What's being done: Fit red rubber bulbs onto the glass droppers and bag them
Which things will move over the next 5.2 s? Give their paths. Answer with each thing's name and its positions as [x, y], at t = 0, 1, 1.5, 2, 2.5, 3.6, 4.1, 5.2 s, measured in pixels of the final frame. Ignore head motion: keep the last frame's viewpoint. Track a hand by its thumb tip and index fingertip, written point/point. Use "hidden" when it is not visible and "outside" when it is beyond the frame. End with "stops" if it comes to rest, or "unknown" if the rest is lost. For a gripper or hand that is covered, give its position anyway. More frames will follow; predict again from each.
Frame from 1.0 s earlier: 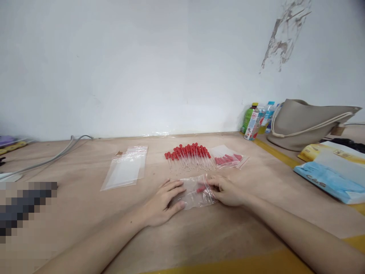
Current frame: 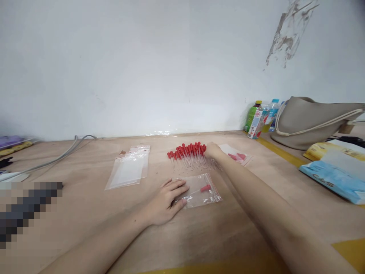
glass dropper with red bulb: hidden [221, 174] [220, 169] [208, 178] [194, 190] stops
glass dropper with red bulb: hidden hidden hidden hidden hidden hidden [226, 164] [211, 176]

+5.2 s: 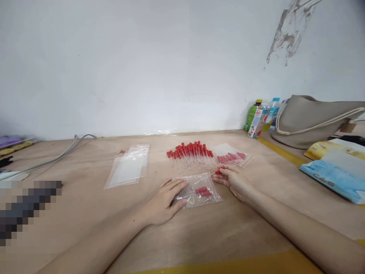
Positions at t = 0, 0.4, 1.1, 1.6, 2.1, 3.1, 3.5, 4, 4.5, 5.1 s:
glass dropper with red bulb: [210, 176] [200, 186] [194, 189] stops
glass dropper with red bulb: hidden hidden hidden [214, 152] [221, 168] [207, 177] [198, 182] [193, 185] stops
right hand: [218, 170]/[220, 168] [209, 183]/[214, 180] [217, 159]/[216, 158] [213, 151]/[214, 145] [223, 164]/[231, 157] [213, 171]/[217, 171] [206, 180]/[210, 178] [206, 181]/[202, 181] [209, 188]/[206, 190] [216, 159]/[217, 156]

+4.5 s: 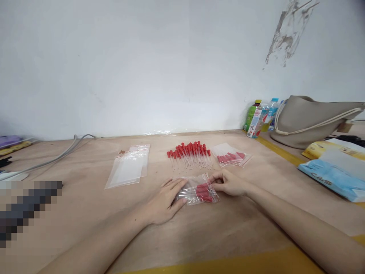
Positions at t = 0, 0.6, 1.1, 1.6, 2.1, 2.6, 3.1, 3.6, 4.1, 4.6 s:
clear zip bag: [196, 190] [197, 188] [198, 188] [198, 188] [197, 188] [197, 188] [198, 188] [198, 188] [203, 191] [225, 153]
glass dropper with red bulb: [210, 158] [210, 158] [215, 152] [219, 166] [203, 177] [196, 181] [192, 182] [192, 182] [197, 183] hidden
right hand: [209, 187]/[206, 189] [216, 158]/[216, 156] [212, 153]/[216, 145] [219, 164]/[226, 158] [209, 174]/[211, 172] [208, 179]/[207, 177] [208, 182]/[204, 179] [210, 195]/[210, 182] [211, 177]/[213, 181] [230, 149]/[235, 150]

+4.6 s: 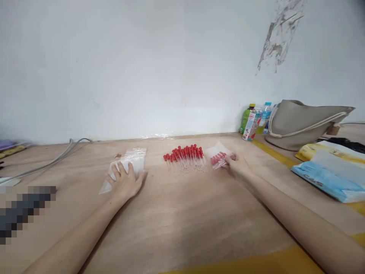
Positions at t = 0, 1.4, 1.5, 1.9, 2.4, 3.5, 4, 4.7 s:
clear zip bag: [123, 172] [181, 193] [181, 193] [183, 192] [183, 192] [189, 192] stops
glass dropper with red bulb: hidden [213, 167] [211, 170] [209, 170] [195, 185] [186, 191] [186, 194] [186, 194]
glass dropper with red bulb: hidden hidden hidden hidden hidden hidden [202, 153] [198, 168]
left hand: [143, 170]/[129, 164] [172, 201]/[179, 188] [173, 203]/[180, 188] [176, 203]/[182, 184] [176, 202]/[182, 184] [176, 205]/[184, 189] [175, 205]/[175, 198] [174, 203]/[181, 187]
right hand: [225, 152]/[231, 153] [213, 158]/[219, 152] [213, 163]/[218, 158] [213, 164]/[217, 162] [203, 188]/[206, 182] [203, 180]/[199, 178] [196, 146]/[197, 146] unknown

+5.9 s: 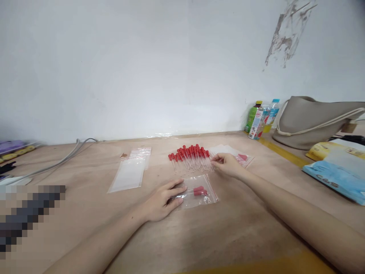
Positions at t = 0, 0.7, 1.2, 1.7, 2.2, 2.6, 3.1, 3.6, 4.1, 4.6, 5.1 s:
glass dropper with red bulb: hidden [207, 153] [220, 169] [201, 186] [192, 188] stops
glass dropper with red bulb: hidden hidden hidden hidden hidden hidden hidden [211, 161] [220, 168] [215, 176] [202, 185]
right hand: [212, 164]/[211, 164] [203, 144]/[205, 145] [224, 158]/[227, 160] [211, 186]/[211, 182] [206, 179]/[207, 182] [208, 152]/[207, 151] [210, 149]/[210, 148] [209, 155]/[210, 154] [224, 157]/[227, 158] [220, 164]/[224, 165] [209, 183]/[211, 182]

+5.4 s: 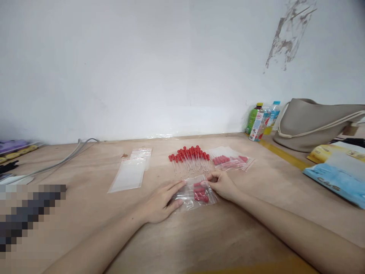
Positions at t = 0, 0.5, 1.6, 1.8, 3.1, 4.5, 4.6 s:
clear zip bag: [194, 193] [193, 194] [194, 193] [193, 193] [193, 190] [221, 159] [221, 157]
glass dropper with red bulb: hidden [210, 162] [212, 173] [203, 180] [190, 184] hidden hidden
right hand: [203, 183]/[205, 185] [211, 158]/[208, 158] [220, 167]/[224, 166] [211, 176]/[215, 175] [201, 185]/[208, 188] [218, 159]/[217, 154] [215, 161]/[213, 156]

